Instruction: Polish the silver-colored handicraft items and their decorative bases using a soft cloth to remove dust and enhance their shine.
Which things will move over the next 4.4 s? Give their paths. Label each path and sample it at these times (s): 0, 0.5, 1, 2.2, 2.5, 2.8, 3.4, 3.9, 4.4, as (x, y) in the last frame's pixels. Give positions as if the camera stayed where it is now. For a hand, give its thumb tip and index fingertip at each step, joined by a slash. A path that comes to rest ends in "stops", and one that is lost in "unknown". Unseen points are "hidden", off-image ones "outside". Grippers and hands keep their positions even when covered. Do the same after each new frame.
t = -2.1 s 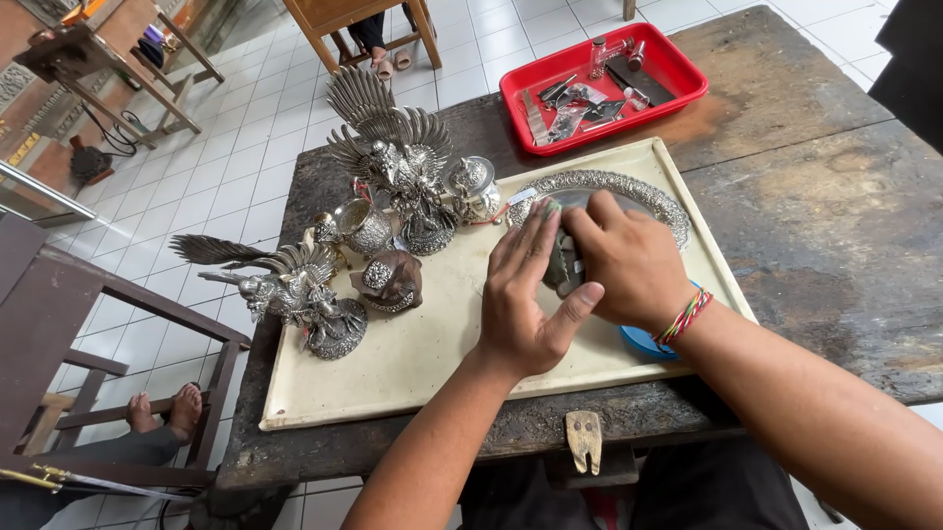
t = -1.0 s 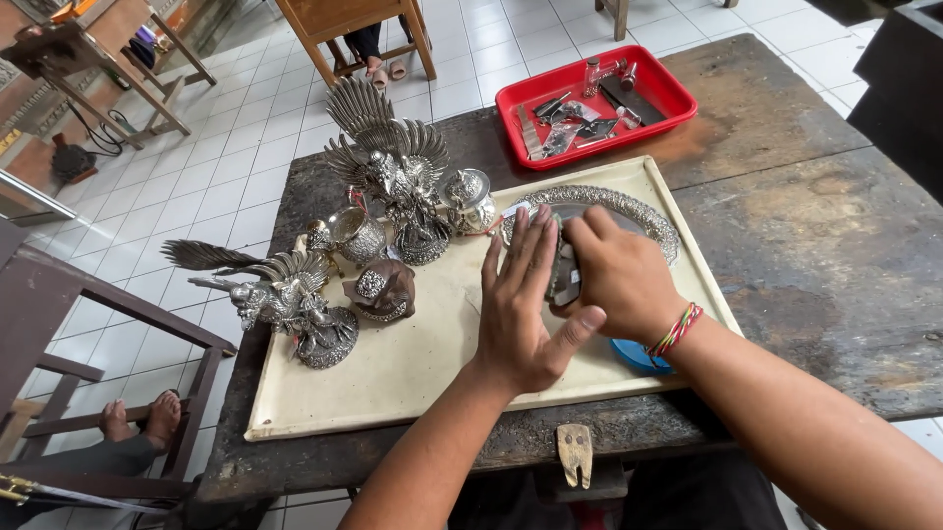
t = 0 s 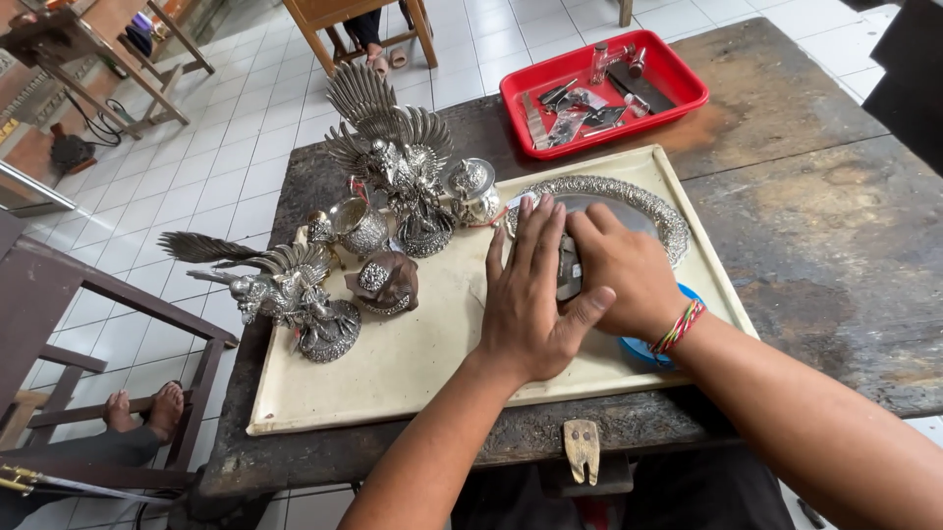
dark wooden figurine with silver trim: (569, 268) (601, 231) (567, 267) (588, 237) (569, 263) (566, 270) (605, 222) (560, 277) (587, 244)
green polishing cloth: (574, 230) (579, 217) (562, 248) (562, 227) (557, 250) (552, 261) (575, 215) (568, 213) (560, 211)
left hand: (613, 301)/(561, 210) (629, 330)/(575, 225) (600, 290)/(557, 209) (604, 315)/(559, 221) (591, 293)/(549, 215) (589, 279)/(551, 207) (617, 305)/(577, 221) (590, 282)/(556, 209) (606, 307)/(562, 221)
right hand: (564, 295)/(571, 237) (588, 259)/(603, 192) (557, 279)/(572, 239) (575, 251)/(580, 205) (557, 276)/(573, 236) (558, 277)/(575, 247) (585, 236)/(604, 194) (553, 285)/(559, 244) (563, 275)/(590, 219)

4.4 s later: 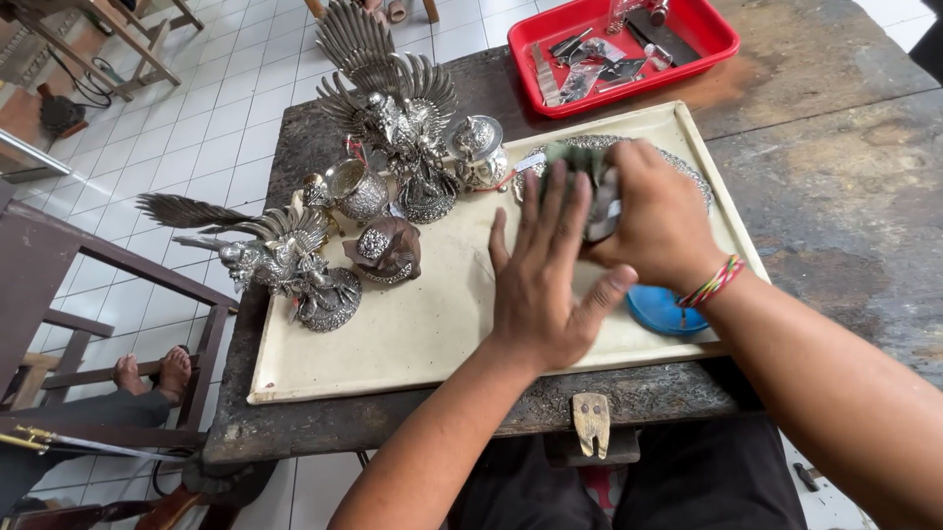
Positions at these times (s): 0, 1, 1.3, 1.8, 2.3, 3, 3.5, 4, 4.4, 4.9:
dark wooden figurine with silver trim: (604, 206) (576, 228) (571, 249) (588, 226) (613, 188) (630, 181) (579, 243) (574, 253) (587, 224) (629, 186)
green polishing cloth: (581, 168) (560, 157) (563, 159) (567, 163) (576, 170) (599, 193) (559, 236) (570, 218) (581, 180) (584, 183)
left hand: (627, 272)/(582, 179) (608, 264)/(561, 170) (606, 266)/(567, 181) (621, 277)/(574, 178) (631, 295)/(584, 191) (646, 322)/(602, 204) (610, 285)/(537, 172) (608, 264)/(566, 182) (614, 267)/(570, 177) (631, 296)/(590, 201)
right hand: (577, 240)/(609, 179) (557, 243)/(579, 192) (566, 252)/(578, 216) (572, 245)/(599, 199) (583, 216)/(617, 152) (600, 207)/(618, 152) (573, 254)/(568, 196) (570, 252)/(587, 224) (569, 254)/(610, 203) (588, 228)/(628, 157)

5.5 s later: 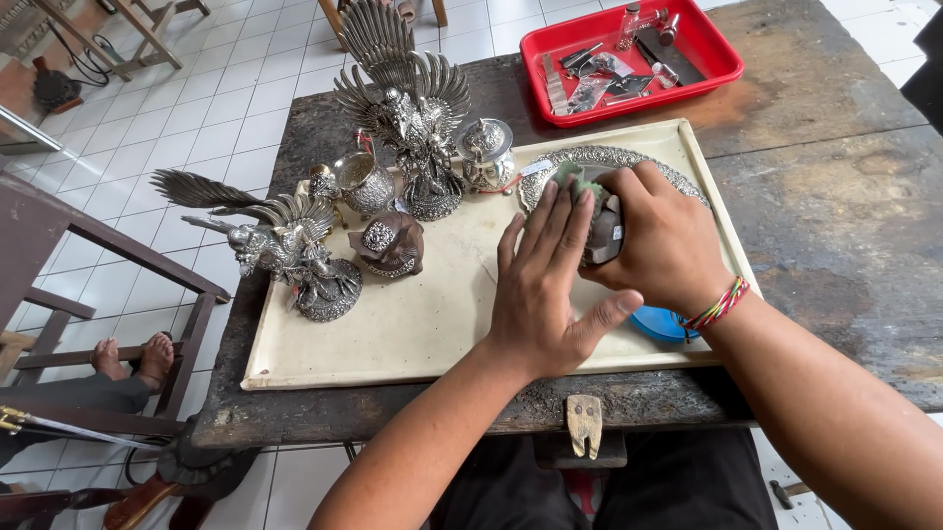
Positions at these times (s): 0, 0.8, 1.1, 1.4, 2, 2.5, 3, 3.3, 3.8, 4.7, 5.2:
dark wooden figurine with silver trim: (604, 230) (583, 246) (600, 227) (620, 217) (623, 206) (621, 213) (599, 241) (607, 232) (595, 240) (617, 219) (588, 249)
green polishing cloth: (581, 188) (572, 227) (596, 182) (605, 181) (592, 184) (593, 185) (581, 182) (582, 180) (581, 179) (583, 182) (541, 187)
left hand: (634, 297)/(587, 197) (610, 256)/(558, 164) (622, 291)/(577, 194) (640, 305)/(599, 204) (635, 300)/(601, 198) (633, 298)/(602, 200) (623, 289)/(591, 200) (627, 285)/(594, 194) (618, 279)/(587, 194) (628, 292)/(594, 199) (523, 242)/(534, 192)
right hand: (586, 261)/(603, 191) (573, 264)/(584, 221) (587, 272)/(600, 202) (585, 246)/(632, 197) (593, 243)/(618, 187) (586, 252)/(616, 180) (574, 283)/(600, 214) (588, 270)/(604, 203) (565, 270)/(603, 223) (585, 259)/(611, 186) (569, 288)/(568, 205)

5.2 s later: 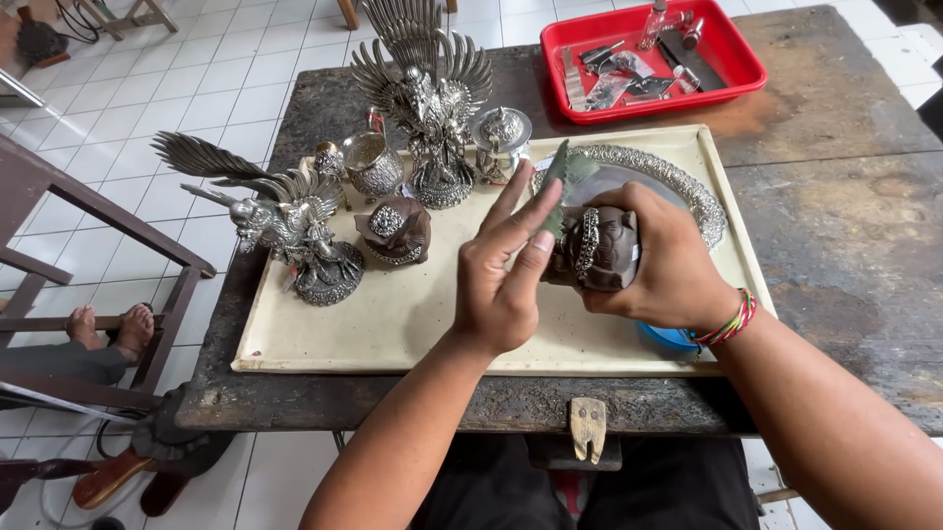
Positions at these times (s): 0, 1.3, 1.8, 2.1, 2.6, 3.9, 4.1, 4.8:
dark wooden figurine with silver trim: (601, 247) (594, 262) (602, 270) (591, 273) (614, 315) (680, 268) (682, 272) (664, 260)
green polishing cloth: (564, 180) (518, 191) (545, 242) (526, 236) (584, 276) (608, 268) (608, 262) (622, 251)
left hand: (540, 236)/(557, 184) (482, 195)/(508, 182) (576, 253)/(565, 223) (539, 229)/(528, 204) (563, 302)/(577, 244) (601, 307)/(600, 247) (615, 304)/(597, 233) (652, 331)/(612, 209)
right hand: (577, 286)/(585, 201) (586, 297)/(582, 215) (577, 306)/(594, 230) (574, 308)/(576, 225) (591, 359)/(581, 242) (671, 333)/(631, 233) (667, 329)/(635, 239) (628, 311)/(645, 217)

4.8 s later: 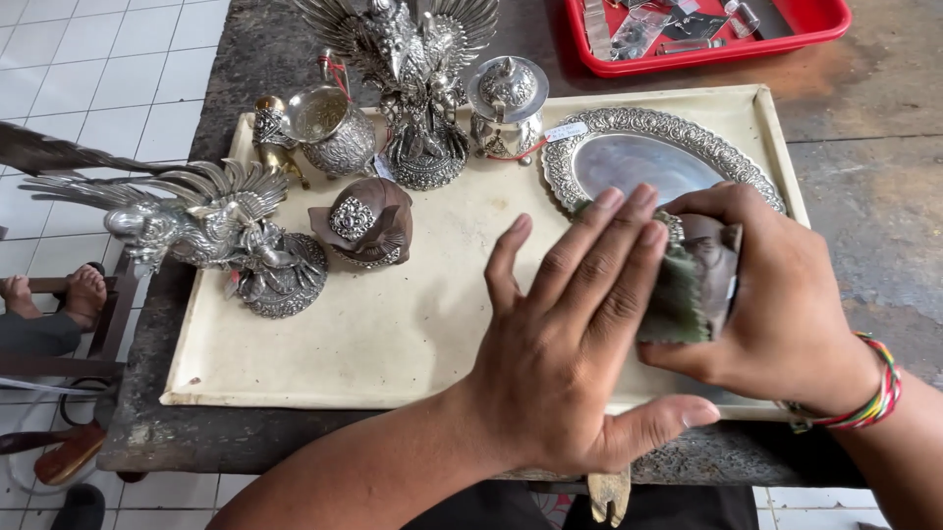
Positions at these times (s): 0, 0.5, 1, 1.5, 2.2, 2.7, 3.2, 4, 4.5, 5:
dark wooden figurine with silver trim: (701, 272) (665, 310) (685, 271) (678, 289) (657, 264) (664, 245) (676, 228) (643, 281) (617, 303) (618, 306)
green polishing cloth: (670, 294) (691, 272) (690, 262) (705, 255) (674, 219) (661, 211) (646, 203) (608, 254) (604, 241) (588, 240)
left hand: (709, 417)/(659, 229) (745, 416)/(680, 215) (734, 433)/(673, 224) (705, 378)/(693, 237) (689, 349)/(659, 207) (686, 354)/(650, 214) (678, 343)/(652, 221) (615, 299)/(600, 206) (590, 256)/(594, 247) (573, 247)/(561, 285)
right hand: (649, 332)/(681, 213) (615, 347)/(659, 244) (634, 321)/(673, 167) (652, 319)/(674, 188) (634, 306)/(659, 164) (638, 292)/(667, 195) (644, 287)/(666, 177) (626, 337)/(635, 239) (628, 356)/(614, 262) (631, 352)/(616, 267)

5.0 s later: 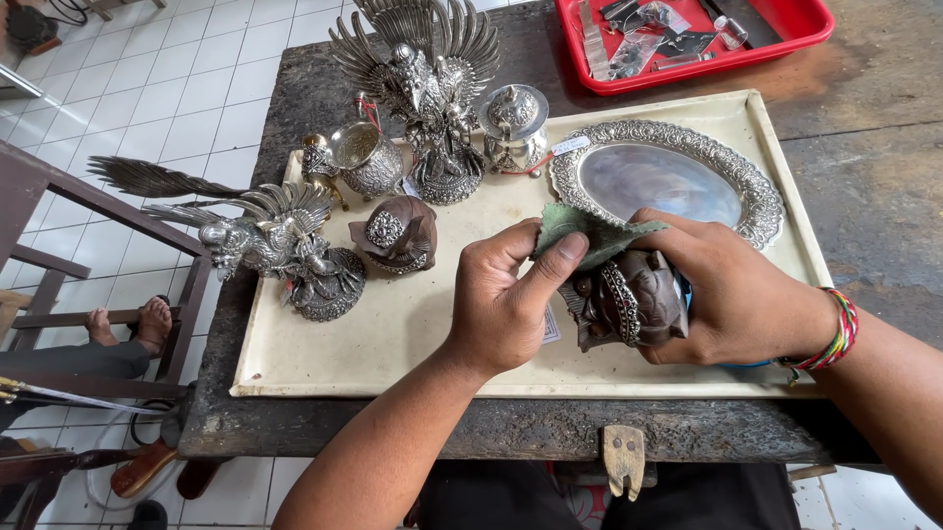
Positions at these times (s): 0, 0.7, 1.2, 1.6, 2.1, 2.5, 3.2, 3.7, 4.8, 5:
dark wooden figurine with silver trim: (629, 299) (639, 292) (695, 287) (596, 299) (587, 265) (578, 268) (556, 264) (567, 256) (525, 235) (564, 230)
green polishing cloth: (589, 234) (594, 237) (647, 255) (589, 255) (600, 213) (610, 235) (595, 251) (602, 230) (710, 138) (516, 290)
left hand: (576, 240)/(569, 276) (560, 268)/(596, 245) (638, 342)/(555, 183) (567, 317)/(569, 227) (613, 339)/(562, 172) (633, 360)/(556, 187) (603, 312)/(550, 186) (623, 300)/(567, 173) (486, 205)/(556, 204) (513, 208)/(593, 231)
right hand: (645, 342)/(624, 263) (636, 350)/(652, 154) (652, 337)/(645, 212) (610, 360)/(588, 242) (623, 332)/(634, 238) (622, 314)/(633, 228) (624, 305)/(622, 240) (657, 256)/(633, 225) (756, 187)/(761, 142) (561, 357)/(525, 315)

